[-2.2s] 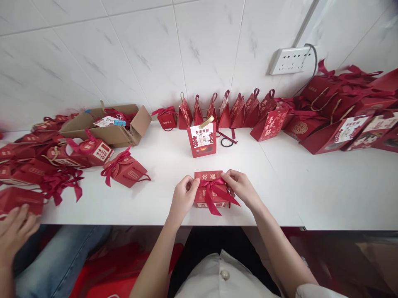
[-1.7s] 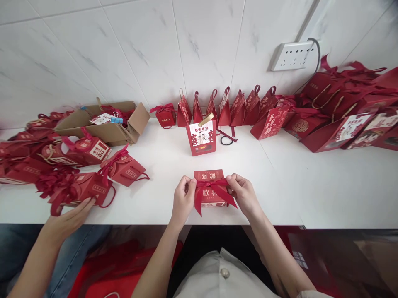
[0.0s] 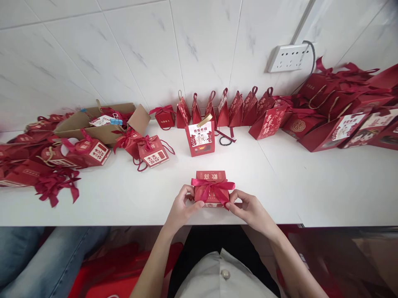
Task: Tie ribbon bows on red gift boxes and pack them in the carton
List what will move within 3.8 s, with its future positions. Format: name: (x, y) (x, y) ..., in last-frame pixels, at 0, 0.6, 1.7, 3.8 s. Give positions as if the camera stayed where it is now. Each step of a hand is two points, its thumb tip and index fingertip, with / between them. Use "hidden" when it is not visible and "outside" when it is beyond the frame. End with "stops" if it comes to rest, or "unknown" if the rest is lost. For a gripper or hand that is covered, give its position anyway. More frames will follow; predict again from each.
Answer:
red gift box with ribbon bow and cord handles: (211, 189) (212, 189) (235, 195) (118, 192)
left hand: (203, 200)/(193, 198) (200, 178)/(196, 183) (237, 218)/(239, 221) unknown
right hand: (226, 202)/(232, 209) (219, 206)/(225, 168) (234, 217)/(258, 173) (122, 212)/(131, 172)

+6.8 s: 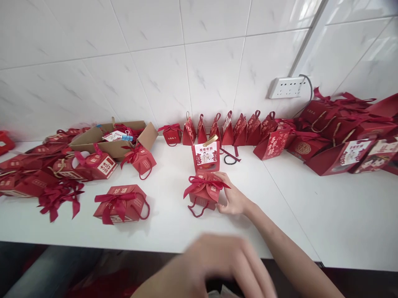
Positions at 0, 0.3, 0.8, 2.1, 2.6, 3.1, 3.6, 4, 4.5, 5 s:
red gift box with ribbon bow and cord handles: (205, 190) (207, 189) (206, 186) (198, 188) (194, 203) (204, 208) (211, 203) (214, 210) (215, 214) (212, 216)
right hand: (215, 204)/(211, 173) (221, 182)/(220, 170) (221, 175)/(221, 179) (275, 168)/(276, 175) (212, 135)/(219, 142) (251, 161)/(251, 166) (223, 197)/(225, 195) (227, 205)/(227, 205) (227, 208)/(238, 219) (223, 213)/(232, 220)

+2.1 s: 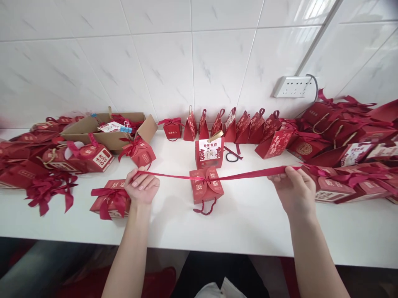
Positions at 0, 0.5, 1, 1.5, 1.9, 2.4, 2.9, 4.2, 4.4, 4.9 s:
red gift box with ribbon bow and cord handles: (206, 185) (209, 198) (217, 202) (216, 199) (220, 207) (221, 211) (218, 213) stops
left hand: (140, 168)/(137, 180) (208, 129)/(217, 127) (181, 138)/(182, 133) (213, 194)/(208, 189) (214, 205)/(210, 207) (213, 208)/(205, 216) (209, 215)/(197, 219) (198, 204)/(184, 209) (198, 204)/(186, 208) (195, 207)/(183, 215)
right hand: (286, 166)/(285, 174) (230, 127)/(234, 136) (276, 156)/(272, 162) (228, 194)/(230, 192) (232, 202)/(233, 202) (234, 206)/(243, 216) (229, 211)/(237, 217) (232, 208)/(236, 218) (234, 209)/(241, 218) (241, 210)/(247, 220)

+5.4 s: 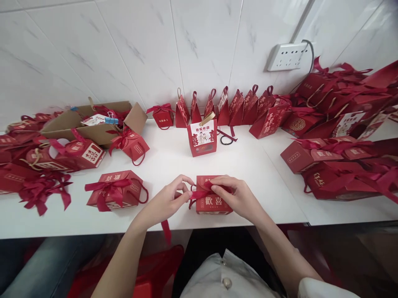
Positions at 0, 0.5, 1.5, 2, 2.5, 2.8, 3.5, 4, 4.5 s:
left hand: (193, 192)/(193, 192) (198, 197)/(201, 193) (204, 184)/(206, 187) (210, 184)/(212, 192) (208, 183)/(211, 193) (207, 183)/(211, 194) (205, 184)/(211, 195) (198, 192)/(203, 191) (201, 192)/(200, 200)
right hand: (212, 187)/(205, 187) (214, 185)/(212, 179) (213, 183)/(220, 182) (215, 182)/(218, 185) (218, 183)/(217, 186) (220, 183)/(218, 184) (223, 186)/(219, 190) (234, 191)/(228, 193) (233, 195)/(223, 199)

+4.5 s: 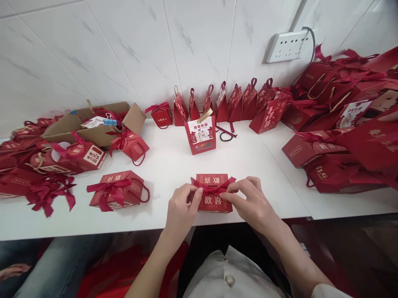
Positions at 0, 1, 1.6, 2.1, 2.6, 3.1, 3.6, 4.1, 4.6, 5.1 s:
red gift box with ribbon bow and cord handles: (213, 193) (211, 191) (212, 193) (211, 193) (210, 193) (210, 196) (210, 199) (207, 200) (207, 201) (207, 205)
left hand: (200, 189)/(199, 197) (198, 189)/(195, 203) (202, 191)/(204, 193) (200, 188)/(201, 195) (200, 189)/(200, 198) (205, 196)/(203, 199) (202, 198)/(199, 202) (200, 202)/(199, 209) (203, 205)/(200, 211) (194, 208)/(195, 216)
right hand: (231, 192)/(221, 196) (224, 188)/(230, 200) (221, 189)/(224, 196) (221, 190)/(225, 198) (219, 196)/(224, 200) (219, 196)/(223, 199) (220, 194)/(226, 198) (219, 194)/(224, 199) stops

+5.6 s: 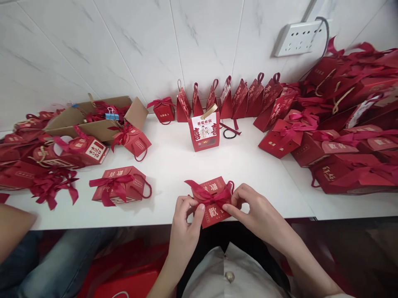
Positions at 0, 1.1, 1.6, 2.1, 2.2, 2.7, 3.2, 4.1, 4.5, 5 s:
red gift box with ribbon bow and cord handles: (211, 201) (211, 190) (214, 193) (214, 193) (214, 193) (213, 193) (214, 193) (215, 195) stops
left hand: (201, 203)/(200, 210) (199, 190)/(197, 201) (200, 191)/(195, 205) (199, 192)/(192, 207) (199, 193)/(192, 207) (197, 193)/(191, 206) (194, 196)/(190, 192) (216, 192)/(214, 191) (217, 189)/(215, 191) (213, 187)/(216, 179)
right hand: (226, 201)/(236, 209) (225, 198)/(234, 203) (227, 181)/(231, 188) (229, 179)/(234, 181) (230, 179)/(235, 180) (228, 180)/(237, 180) (233, 180)/(231, 176) (231, 178)/(233, 180) (225, 170)/(228, 174) (213, 163)/(216, 169)

